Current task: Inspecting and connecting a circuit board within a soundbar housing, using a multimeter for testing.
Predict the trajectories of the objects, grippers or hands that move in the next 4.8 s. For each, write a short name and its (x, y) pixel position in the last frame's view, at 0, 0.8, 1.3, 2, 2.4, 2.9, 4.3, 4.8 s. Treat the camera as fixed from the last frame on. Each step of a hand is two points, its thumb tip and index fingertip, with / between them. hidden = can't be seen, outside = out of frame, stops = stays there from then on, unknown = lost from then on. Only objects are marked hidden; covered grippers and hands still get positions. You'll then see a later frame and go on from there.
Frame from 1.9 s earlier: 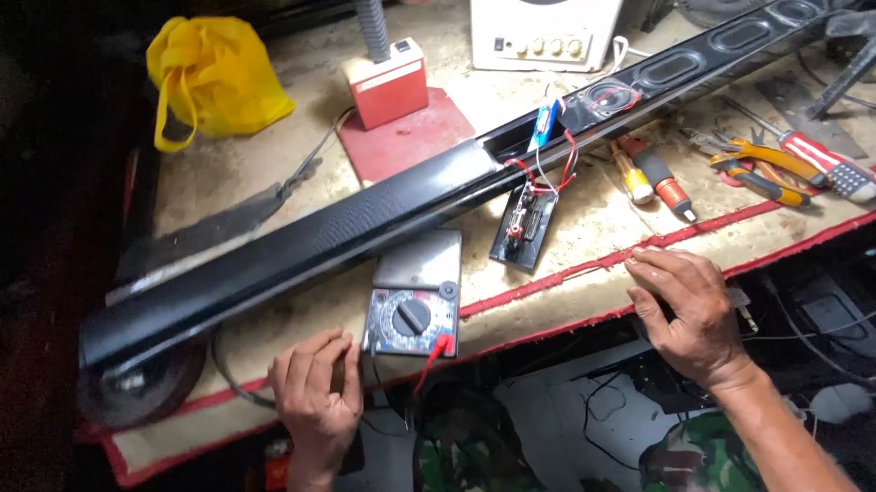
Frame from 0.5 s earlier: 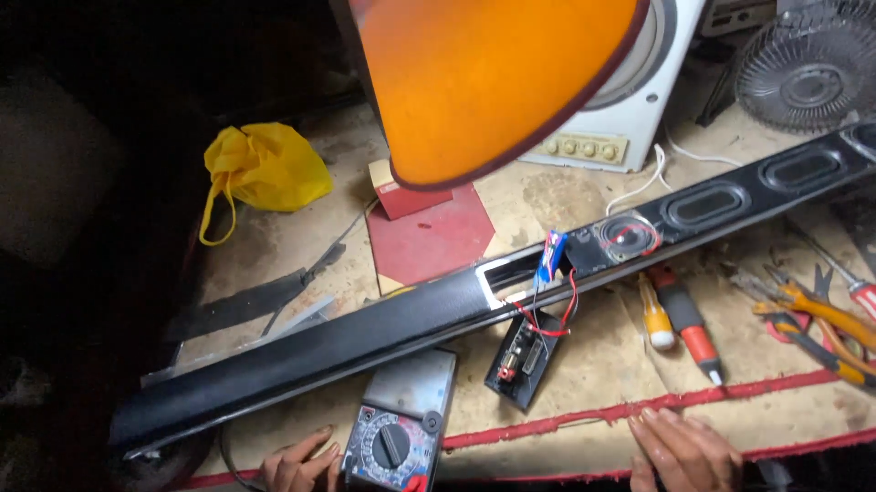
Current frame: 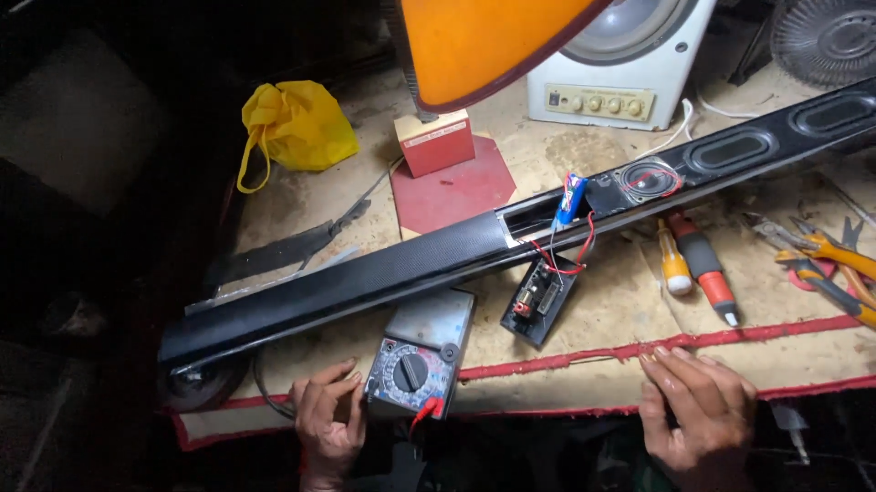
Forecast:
green circuit board on black panel: (539, 298) (550, 293) (571, 306) stops
left hand: (360, 384)/(359, 383) (533, 326)/(520, 284) (561, 343)/(548, 313) (543, 316)/(551, 299) (542, 321)/(547, 298) (541, 321)/(540, 288) stops
right hand: (650, 376)/(644, 359) (566, 289)/(590, 252) (593, 327)/(585, 280) (593, 326)/(581, 276) (594, 327)/(580, 280) (599, 323)/(582, 285) (632, 341)/(627, 331) (591, 360)/(601, 324)

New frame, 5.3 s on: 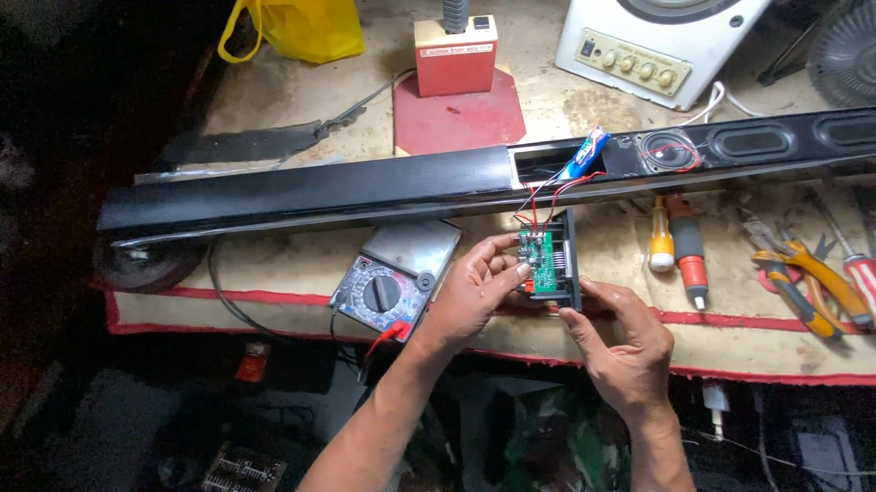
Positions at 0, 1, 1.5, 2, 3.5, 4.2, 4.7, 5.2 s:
right hand: (567, 314)/(583, 282) (565, 314)/(581, 281) (566, 313)/(582, 282) (553, 239)/(548, 218) (560, 225)/(553, 232) (556, 236)/(558, 231) stops

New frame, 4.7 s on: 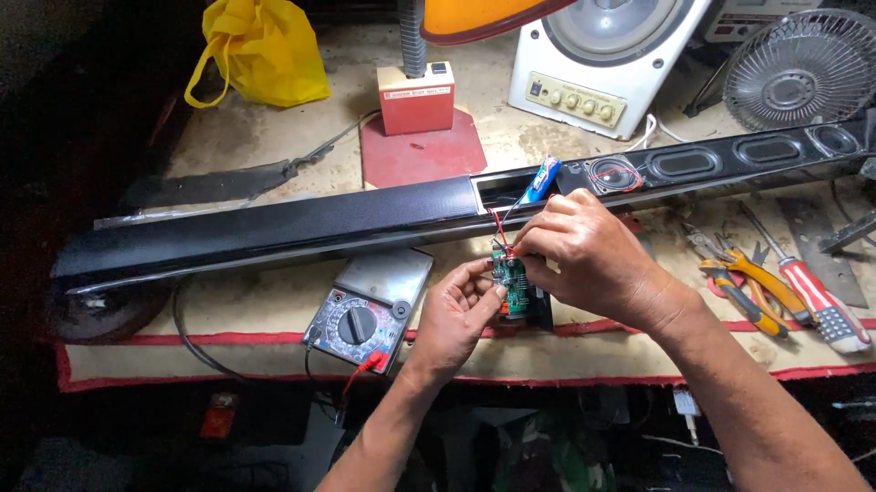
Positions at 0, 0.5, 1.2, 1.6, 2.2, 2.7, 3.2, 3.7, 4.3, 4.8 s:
right hand: (518, 256)/(521, 253) (519, 251)/(522, 250) (584, 252)/(565, 253) (591, 266)/(570, 270) (533, 268)/(542, 246) (519, 236)/(516, 242) (520, 240)/(505, 242) (533, 231)/(518, 228) (516, 252)/(502, 250) (512, 253)/(506, 239)

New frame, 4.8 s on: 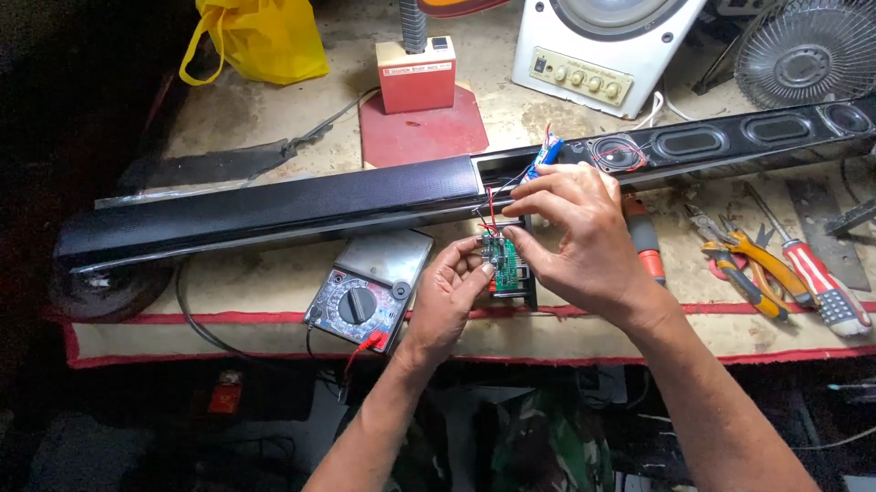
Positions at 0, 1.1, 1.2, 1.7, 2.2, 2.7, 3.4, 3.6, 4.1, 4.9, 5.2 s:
left hand: (493, 265)/(492, 234) (507, 252)/(499, 216) (507, 244)/(497, 217) (505, 234)/(502, 225) (499, 234)/(500, 224) (496, 236)/(496, 224) (501, 237)/(498, 232) (502, 234)/(498, 231) (496, 232)/(495, 234) (518, 309)/(480, 213) (525, 313)/(490, 215)
right hand: (511, 233)/(504, 219) (529, 282)/(543, 228) (528, 285)/(543, 231) (529, 286)/(542, 233) (526, 290)/(539, 234) (528, 291)/(539, 237) (527, 294)/(538, 242) (523, 293)/(535, 235) (525, 290)/(531, 236) (530, 279)/(542, 241) (544, 238)/(537, 218)

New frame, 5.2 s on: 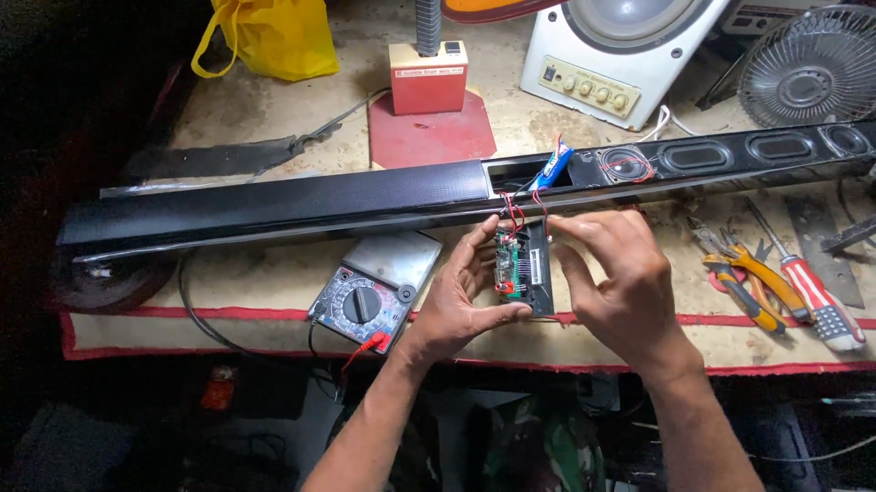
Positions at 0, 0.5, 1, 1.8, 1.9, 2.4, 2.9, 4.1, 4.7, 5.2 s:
green circuit board on black panel: (521, 268) (520, 272) (521, 273) (523, 274) (526, 276) (522, 280) (518, 279) (508, 287) (501, 295) (502, 291)
left hand: (532, 318)/(499, 220) (531, 316)/(498, 218) (535, 319)/(500, 225) (543, 315)/(504, 230) (540, 320)/(504, 233) (539, 324)/(506, 237) (536, 321)/(503, 236) (509, 264)/(505, 248) (500, 256)/(500, 252) (493, 255)/(497, 251)
right hand: (554, 244)/(548, 225) (526, 229)/(518, 228) (518, 225)/(509, 233) (519, 222)/(505, 237) (521, 226)/(507, 240) (517, 228)/(502, 241) (514, 230)/(508, 243) (516, 221)/(506, 212) (507, 227)/(496, 223) (558, 172)/(548, 160)

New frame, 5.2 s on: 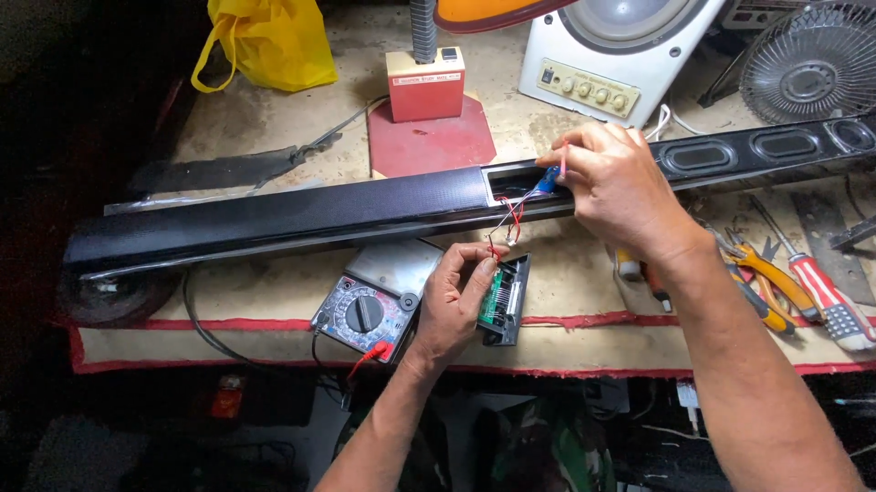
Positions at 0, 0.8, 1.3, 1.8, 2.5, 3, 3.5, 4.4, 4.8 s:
green circuit board on black panel: (504, 298) (502, 301) (502, 307) (501, 304) (525, 293) (524, 293) (525, 298) (535, 293) (536, 292)
blue battery with wires: (550, 179) (585, 215) (555, 254) (547, 252) stops
left hand: (494, 261)/(497, 257) (489, 265)/(495, 260) (493, 272)/(491, 269) (486, 268)/(487, 260) (494, 274)/(498, 266) (488, 282)/(492, 266) (488, 303)/(487, 267) (500, 306)/(493, 270) (501, 307)/(492, 270)
right hand: (557, 176)/(546, 165) (603, 220)/(597, 201) (569, 253)/(577, 256) (564, 283)/(593, 250) (556, 315)/(559, 296) (538, 332)/(556, 304) (564, 307)/(571, 299) (572, 287)/(575, 273) (582, 277)/(577, 272)

